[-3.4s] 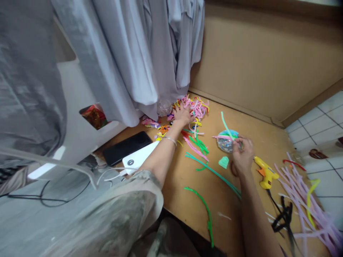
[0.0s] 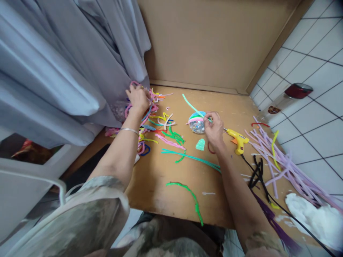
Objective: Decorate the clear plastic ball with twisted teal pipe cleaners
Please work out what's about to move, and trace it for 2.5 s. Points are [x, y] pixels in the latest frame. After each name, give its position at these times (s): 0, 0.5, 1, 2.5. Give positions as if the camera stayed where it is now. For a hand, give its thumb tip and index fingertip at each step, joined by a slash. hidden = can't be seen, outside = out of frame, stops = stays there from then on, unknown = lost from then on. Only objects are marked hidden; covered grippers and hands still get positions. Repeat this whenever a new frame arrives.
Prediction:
tangled bunch of multicolored pipe cleaners: [143, 100] [144, 101] hidden [141, 107]
light teal pipe cleaner: [192, 107] [192, 107] [193, 105] [190, 132]
left hand: [150, 97]/[148, 95] [159, 112]/[154, 106] unknown
right hand: [206, 119]/[204, 119] [208, 119]/[205, 119] [208, 118]/[207, 118] [207, 136]/[205, 137]

